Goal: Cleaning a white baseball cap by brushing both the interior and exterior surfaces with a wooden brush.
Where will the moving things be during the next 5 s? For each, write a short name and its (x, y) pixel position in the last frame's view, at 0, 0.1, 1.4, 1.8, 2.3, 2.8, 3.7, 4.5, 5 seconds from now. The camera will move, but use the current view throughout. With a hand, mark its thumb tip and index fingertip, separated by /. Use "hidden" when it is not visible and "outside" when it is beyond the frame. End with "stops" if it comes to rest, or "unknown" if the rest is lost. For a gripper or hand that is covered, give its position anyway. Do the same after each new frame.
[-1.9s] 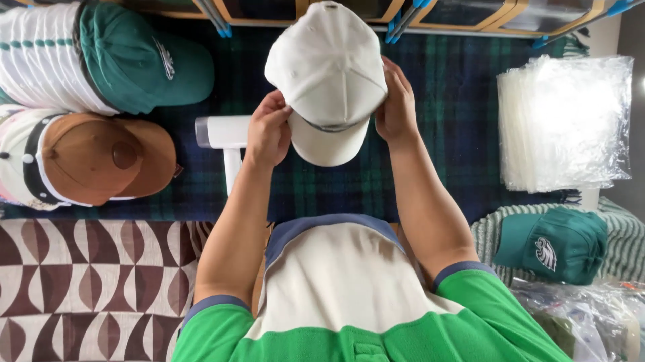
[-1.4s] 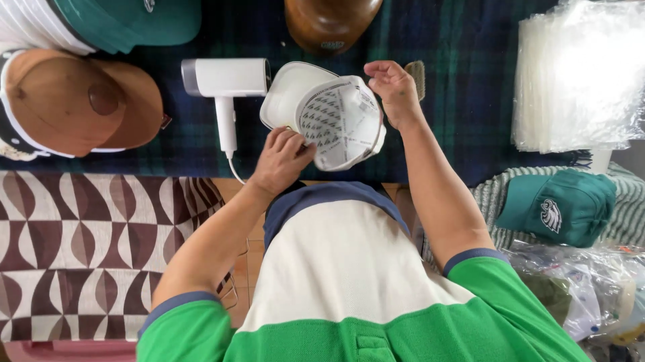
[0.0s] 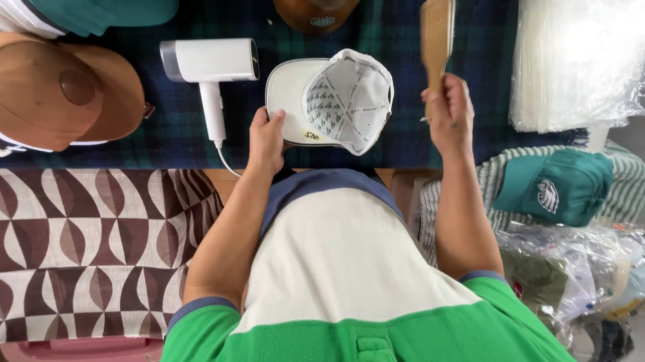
wooden brush: (436, 45) (401, 59) (304, 100) (331, 60) (310, 121) (313, 66) (337, 65) (315, 122) (310, 86)
left hand: (281, 110)/(276, 105) (294, 113)/(277, 100) (303, 126)/(291, 106) (303, 123)/(289, 104) (306, 131)/(296, 113) (303, 127)/(292, 112) (302, 130)/(293, 114) (297, 128)/(290, 110) (304, 132)/(296, 118)
right hand: (435, 92)/(436, 81) (410, 102)/(411, 91) (316, 111)/(335, 113) (339, 85)/(358, 89) (323, 132)/(345, 124) (323, 97)/(346, 104) (346, 92)/(366, 98) (334, 126)/(348, 129) (324, 111)/(348, 114)

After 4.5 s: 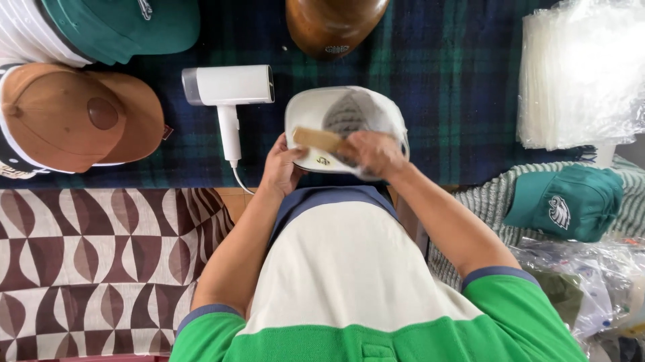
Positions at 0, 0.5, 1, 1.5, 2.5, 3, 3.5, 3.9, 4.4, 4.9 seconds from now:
white baseball cap: (346, 127) (349, 125) (348, 131) (345, 117) (342, 123) (347, 117) (341, 115) (346, 115) (344, 123) (346, 111)
wooden brush: (324, 142) (321, 108) (340, 92) (311, 145) (339, 82) (314, 138) (332, 94) (301, 139) (344, 105) (324, 134)
left hand: (308, 148)/(301, 131) (315, 152)/(307, 138) (314, 153)/(305, 138) (309, 153)/(301, 139) (313, 151)/(302, 139) (312, 147)/(300, 132) (309, 144)/(297, 128) (313, 148)/(306, 137) (306, 146)/(297, 130) (301, 102)/(306, 102)
right hand: (343, 146)/(357, 148) (336, 133)/(358, 135) (350, 115)/(369, 118) (327, 154)/(348, 154) (353, 106)/(365, 117) (328, 145)/(351, 145) (341, 123)/(359, 128) (317, 148)/(339, 147) (357, 127)/(370, 130) (342, 147)/(356, 149)

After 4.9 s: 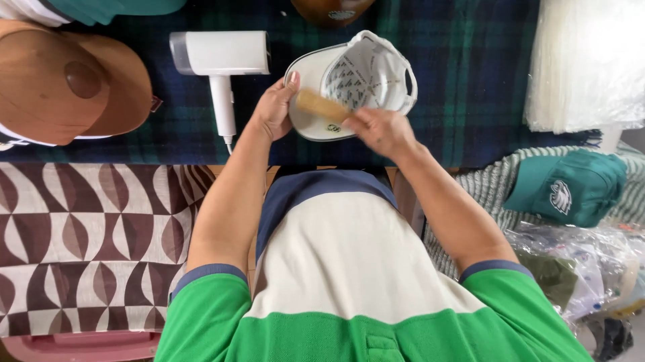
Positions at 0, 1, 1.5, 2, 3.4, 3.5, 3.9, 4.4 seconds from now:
white baseball cap: (351, 84) (346, 77) (349, 60) (347, 64) (354, 68) (351, 73) (352, 64) (356, 68)
wooden brush: (326, 109) (341, 132) (371, 90) (369, 91) (370, 89) (367, 85) (369, 73) (337, 86)
left hand: (302, 73)/(308, 73) (309, 105)/(316, 103) (307, 88)/(315, 85) (304, 96)/(306, 87) (325, 115)/(311, 99) (323, 107)/(316, 100) (323, 100)/(311, 92) (321, 102)/(313, 94)
right hand: (345, 123)/(360, 125) (356, 156)/(365, 154) (377, 118)/(387, 124) (376, 116)/(386, 121) (380, 114)/(386, 109) (375, 114)/(383, 103) (374, 102)/(379, 100) (351, 114)/(348, 95)

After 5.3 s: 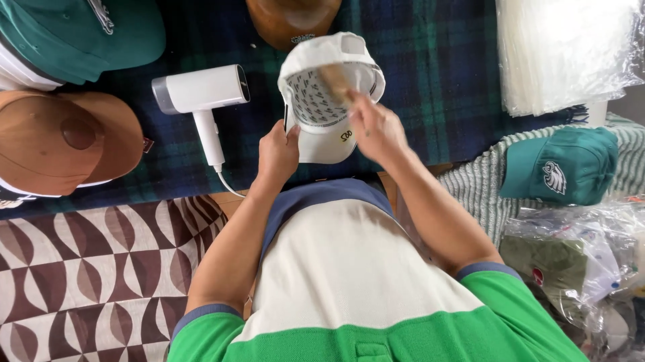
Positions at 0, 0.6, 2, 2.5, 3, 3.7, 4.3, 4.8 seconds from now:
white baseball cap: (329, 97) (324, 89) (323, 95) (317, 88) (326, 90) (316, 85) (322, 99) (327, 86)
wooden brush: (339, 85) (350, 96) (341, 93) (332, 100) (343, 81) (331, 89) (341, 97) (314, 103)
left hand: (294, 127)/(286, 124) (290, 122)/(289, 120) (288, 127)/(290, 120) (288, 127)/(292, 124) (287, 121)/(287, 113) (282, 122)/(284, 117) (285, 123)/(284, 118) (287, 111)/(285, 105)
right hand: (350, 112)/(347, 98) (366, 120)/(363, 102) (353, 114)/(351, 97) (347, 121)/(351, 116) (358, 113)/(359, 99) (347, 117)/(349, 104) (351, 116)/(358, 111) (333, 130)/(331, 116)

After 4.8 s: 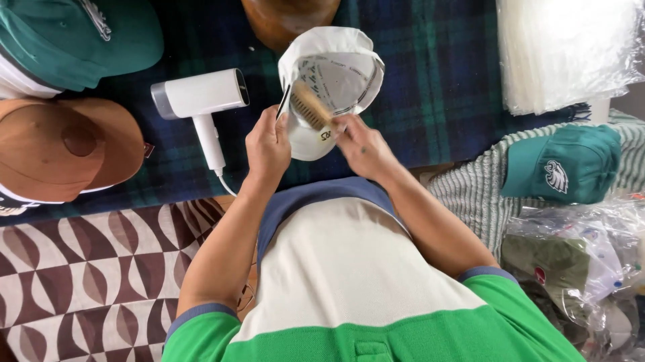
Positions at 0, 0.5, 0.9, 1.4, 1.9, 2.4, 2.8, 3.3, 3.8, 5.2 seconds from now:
white baseball cap: (326, 90) (315, 86) (319, 90) (323, 100) (316, 105) (314, 108) (289, 75) (294, 80) (290, 82) (304, 84)
wooden brush: (313, 107) (308, 113) (334, 99) (319, 108) (365, 103) (317, 13) (318, 8) (320, 112) (337, 98) (314, 115)
left hand: (287, 116)/(285, 110) (289, 127)/(284, 125) (290, 131)/(288, 129) (290, 127)/(287, 120) (270, 105)/(268, 100) (301, 71)/(292, 72) (259, 86)/(266, 82) (257, 93)/(264, 83) (249, 104)/(254, 90) (266, 102)/(268, 86)
right hand: (333, 134)/(331, 119) (328, 137)/(328, 127) (351, 123)/(354, 120) (340, 125)/(340, 119) (376, 129)/(391, 126) (332, 66)/(331, 62) (325, 46)/(340, 38) (343, 120)/(337, 131) (346, 130)/(353, 115) (331, 142)/(328, 127)

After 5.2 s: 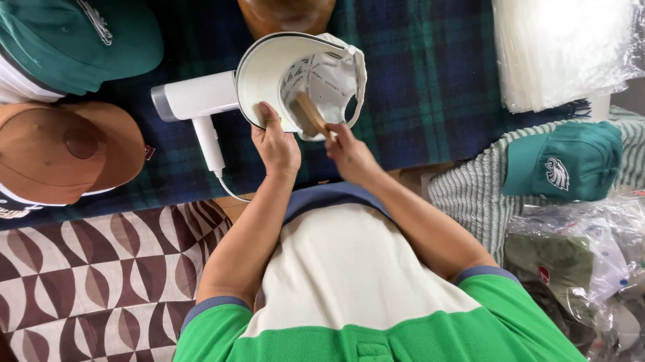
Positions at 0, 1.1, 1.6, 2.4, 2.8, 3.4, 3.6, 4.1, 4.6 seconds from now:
white baseball cap: (300, 84) (292, 79) (293, 78) (317, 81) (315, 73) (319, 72) (324, 71) (314, 86) (306, 76)
wooden brush: (311, 116) (339, 109) (323, 136) (326, 90) (321, 136) (321, 134) (327, 119) (320, 98) (320, 111)
left hand: (263, 102)/(265, 87) (250, 98)/(256, 84) (254, 67)/(251, 52) (291, 39)/(292, 41) (287, 28)/(287, 27) (290, 35)/(291, 42) (293, 30)/(296, 32) (280, 51)/(279, 43) (267, 84)/(263, 69)
right hand: (329, 142)/(326, 127) (348, 132)/(350, 122) (350, 160)/(343, 145) (350, 118)/(345, 97) (348, 148)/(330, 140) (347, 146)/(330, 135) (356, 135)/(351, 128) (349, 123)/(341, 107) (336, 138)/(337, 124)

